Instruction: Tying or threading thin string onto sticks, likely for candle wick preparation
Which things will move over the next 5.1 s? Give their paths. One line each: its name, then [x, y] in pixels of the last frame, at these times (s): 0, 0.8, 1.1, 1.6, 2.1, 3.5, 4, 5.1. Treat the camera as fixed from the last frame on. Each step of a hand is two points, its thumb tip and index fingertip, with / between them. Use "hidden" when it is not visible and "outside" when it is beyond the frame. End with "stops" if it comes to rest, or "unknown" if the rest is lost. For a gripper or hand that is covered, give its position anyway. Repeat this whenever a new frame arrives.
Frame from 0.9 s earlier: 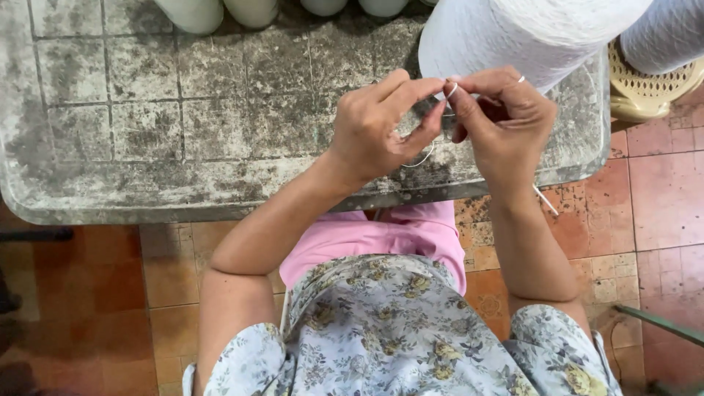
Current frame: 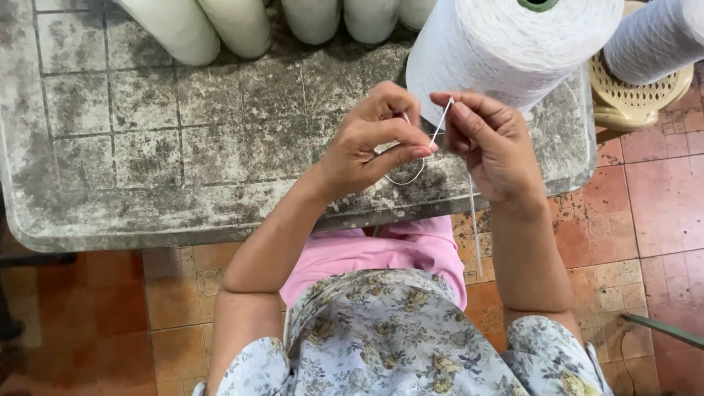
thin white string: [442, 121] [438, 129] [449, 142] [431, 147] [430, 121] [417, 136] [409, 121] [375, 203]
left hand: [428, 150]/[436, 147] [428, 161]/[427, 158] [437, 182]/[433, 173] [421, 151]/[410, 147] [423, 140]/[421, 128] [406, 161]/[412, 167] [412, 161]/[416, 168] [363, 173]/[372, 180]
right hand: [455, 107]/[443, 99] [437, 114]/[454, 112] [432, 131]/[452, 132] [424, 149]/[439, 146] [423, 116]/[437, 118] [431, 113]/[424, 104] [415, 106]/[410, 105] [350, 121]/[353, 123]

